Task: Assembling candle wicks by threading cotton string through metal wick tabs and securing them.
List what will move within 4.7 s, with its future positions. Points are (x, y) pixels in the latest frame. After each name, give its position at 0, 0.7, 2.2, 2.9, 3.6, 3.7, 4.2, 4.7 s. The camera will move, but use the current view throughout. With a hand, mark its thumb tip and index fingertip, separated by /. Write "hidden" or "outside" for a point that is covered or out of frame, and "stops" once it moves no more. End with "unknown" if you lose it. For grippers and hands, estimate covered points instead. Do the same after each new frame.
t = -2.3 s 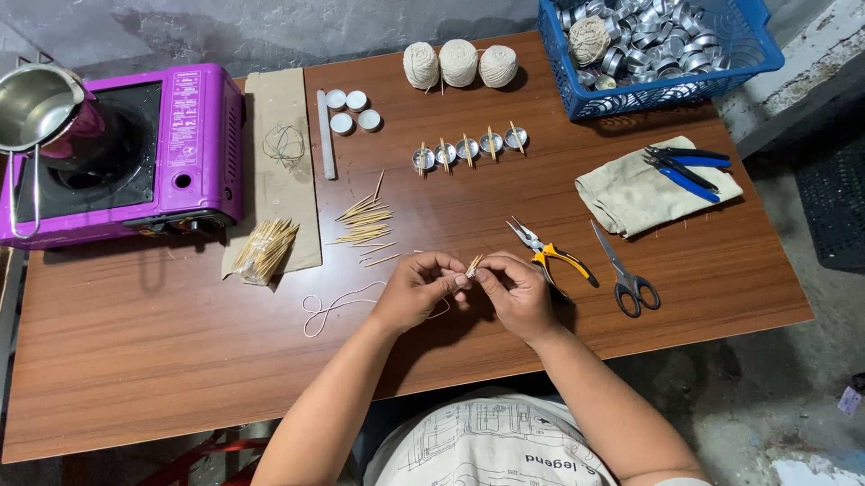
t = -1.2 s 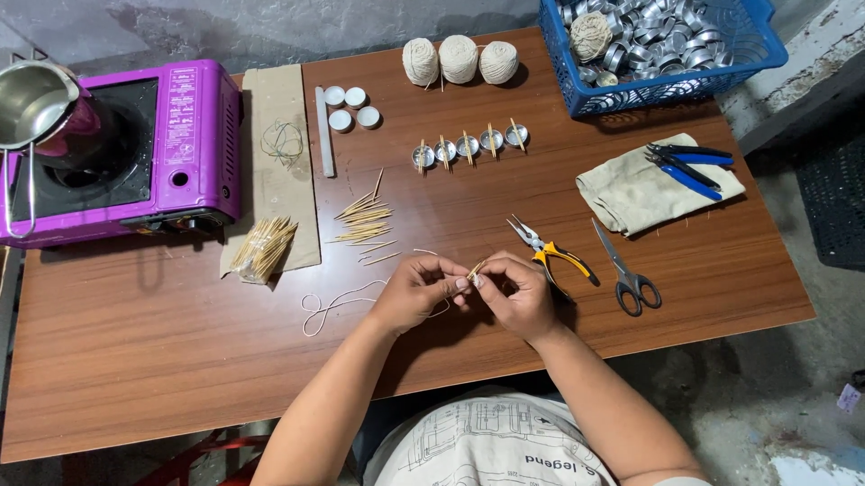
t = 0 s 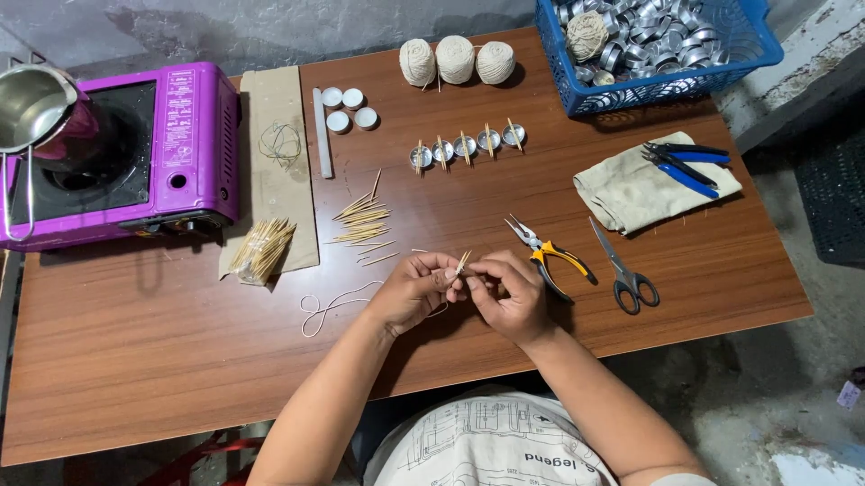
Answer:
toothpick pair tied with a short wick: (461, 266) (470, 270) (481, 285) (461, 283) (476, 271) (477, 269) (473, 268) (480, 285)
left hand: (457, 270)/(462, 268) (468, 278)/(469, 270) (464, 281)/(475, 278) (465, 269)/(470, 273) (480, 292)/(476, 280) (479, 290)/(478, 280) (471, 286)/(472, 276) (461, 274)/(471, 277)
right hand: (470, 274)/(471, 265) (469, 275)/(473, 277) (471, 288)/(476, 290) (469, 284)/(465, 293) (473, 276)/(481, 274) (483, 269)/(482, 274) (481, 267)/(481, 273) (478, 288)/(478, 283)

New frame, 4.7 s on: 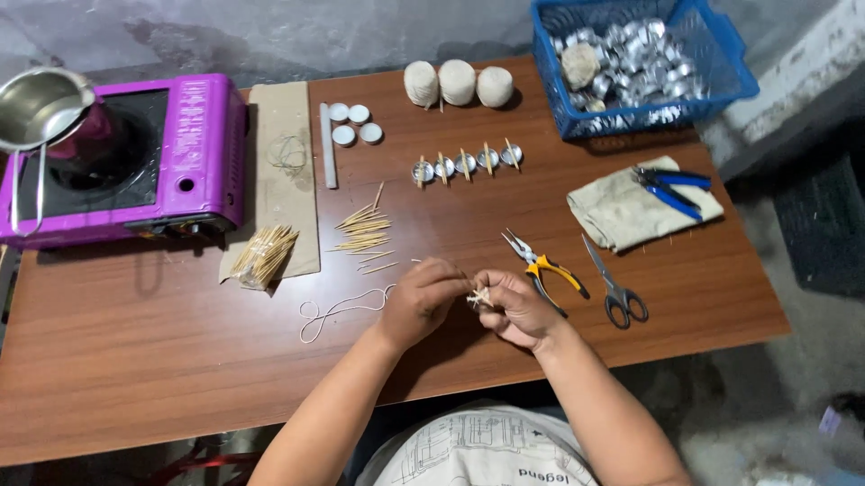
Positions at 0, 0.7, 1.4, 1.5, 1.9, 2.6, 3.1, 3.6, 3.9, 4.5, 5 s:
toothpick pair tied with a short wick: (480, 296) (465, 269) (475, 276) (475, 276) (473, 274) (478, 281) (482, 283) (482, 283) (483, 287) (472, 291) (478, 283)
left hand: (462, 284)/(473, 287) (470, 288)/(467, 278) (474, 294)/(472, 284) (476, 297)/(475, 288) (476, 294)/(477, 284) (472, 295)/(470, 288) (473, 295)/(474, 289) (473, 292)/(473, 289) (474, 290)/(473, 282) (467, 293)/(467, 284) (478, 305)/(473, 290)
right hand: (477, 299)/(478, 294) (485, 278)/(484, 272) (478, 276)/(480, 276) (480, 275)/(479, 274) (482, 277)/(477, 275) (482, 278)/(477, 284) (487, 280)/(482, 286) (484, 283)/(482, 287) (483, 286)/(485, 293) (471, 295)/(472, 298) (488, 281)/(487, 288)

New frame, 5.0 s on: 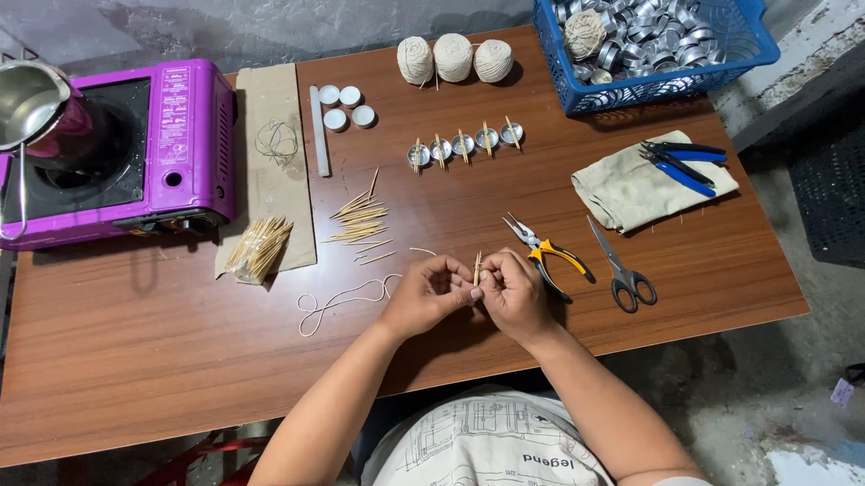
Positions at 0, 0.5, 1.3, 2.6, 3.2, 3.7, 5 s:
toothpick pair tied with a short wick: (477, 270) (480, 273) (465, 260) (455, 253) (449, 244) stops
left hand: (477, 293)/(472, 277) (468, 280)/(475, 272) (464, 278)/(465, 269) (465, 272)/(462, 266) (453, 261)/(450, 255) (449, 261)/(446, 262) (448, 258)/(446, 252)
right hand: (487, 268)/(487, 275) (482, 273)/(481, 279) (483, 270)/(486, 262) (469, 283)/(455, 262) (537, 225)/(525, 220) (629, 71)/(658, 62) (645, 44)/(653, 39)

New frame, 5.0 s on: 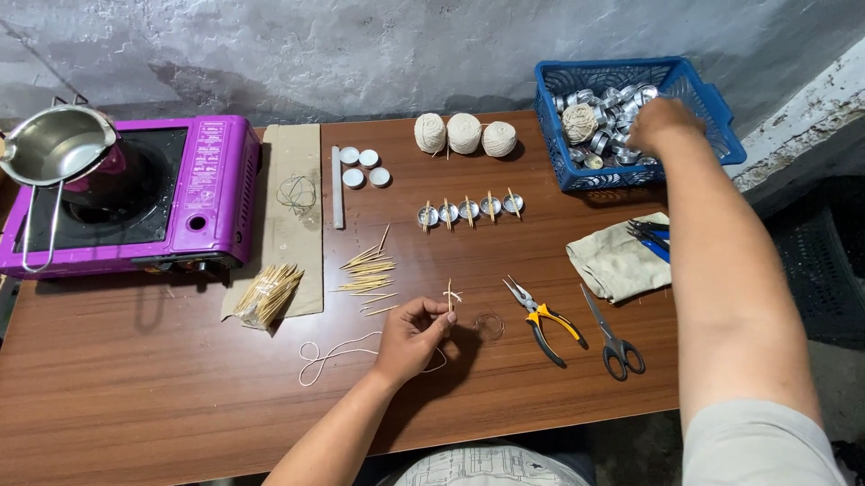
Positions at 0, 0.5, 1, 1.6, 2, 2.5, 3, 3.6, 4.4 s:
toothpick pair tied with a short wick: (450, 297) (446, 293) (430, 283) (405, 269) (405, 266) (408, 269) (416, 272) (431, 248) (430, 249)
aluminum tealight cup: hidden hidden (455, 263) (427, 247) stops
left hand: (454, 314)/(451, 308) (451, 313)/(448, 315) (434, 298)/(430, 291) (412, 284)/(411, 281) (412, 282)/(411, 278) (414, 283)/(411, 280) (423, 286)/(421, 281) stops
right hand: (633, 136)/(639, 132) (648, 127)/(643, 129) (462, 265)/(465, 258) (426, 263)/(440, 239) (427, 259)/(440, 236) (426, 259)/(441, 232) (417, 298)/(418, 301) (431, 265)/(432, 271) (427, 268)/(433, 279)

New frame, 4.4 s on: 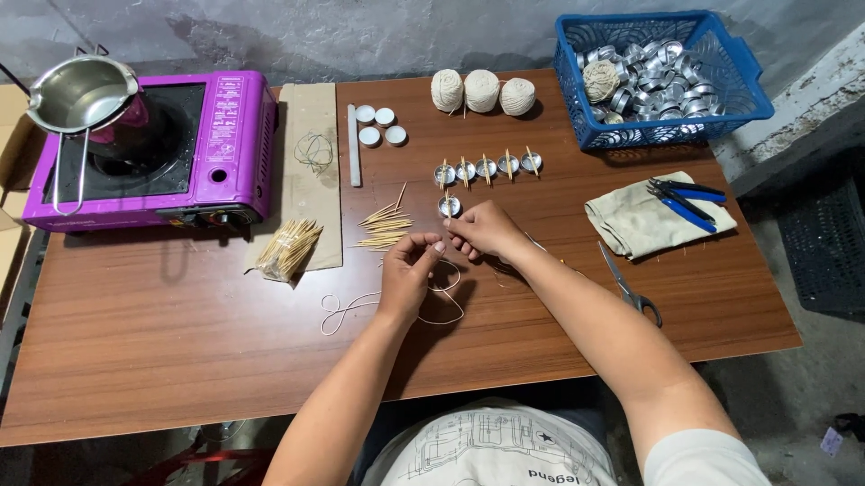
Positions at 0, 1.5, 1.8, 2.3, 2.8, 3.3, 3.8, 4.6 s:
long white cotton string: (368, 302) (368, 302) (368, 302) (368, 302) (368, 302) (368, 302) (368, 302) (437, 312)
pair of wooden toothpicks: hidden hidden hidden hidden (392, 240) (436, 258) (420, 249) (448, 259)
left hand: (444, 244)/(440, 237) (433, 267)/(432, 265) (384, 254)/(384, 244) (380, 250)/(378, 249) (393, 246)/(399, 240) (434, 270)/(439, 259) (427, 254)/(428, 248) (450, 273)/(452, 259)
right hand: (445, 225)/(451, 238) (500, 279)/(503, 280) (513, 272)/(514, 277) (537, 265)/(530, 275) (533, 264)/(526, 276) (530, 264)/(525, 277) (466, 267)/(465, 261) (470, 248)/(469, 246)

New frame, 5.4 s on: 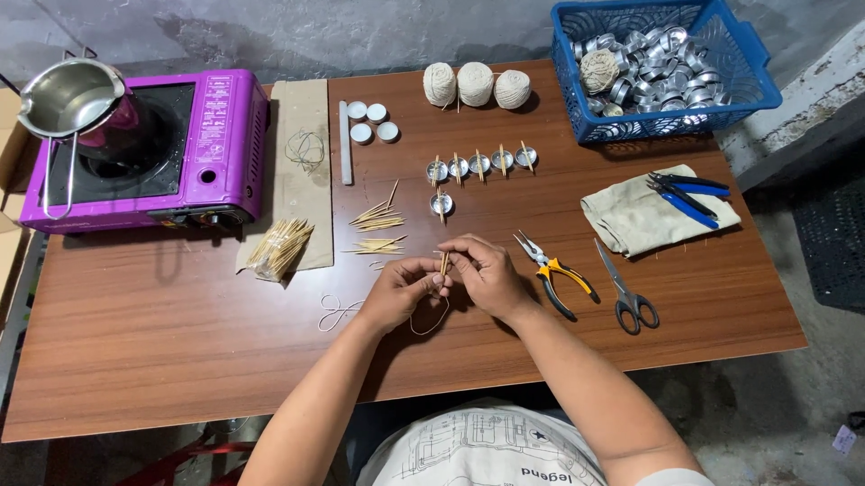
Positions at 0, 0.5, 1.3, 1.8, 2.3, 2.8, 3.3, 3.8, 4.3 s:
left hand: (444, 276)/(451, 266) (445, 277)/(451, 268) (443, 273)/(448, 266) (439, 268)/(442, 259) (441, 270)/(443, 261) (440, 270)/(440, 263) (433, 263)/(422, 252) (431, 261)/(431, 251) (440, 276)/(436, 264)
right hand: (451, 250)/(440, 247) (456, 247)/(446, 245) (453, 256)/(439, 252) (450, 265)/(437, 262) (445, 266)/(441, 241) (440, 261)/(431, 251) (438, 262)/(434, 264) (442, 268)/(439, 256) (443, 262)/(432, 255)

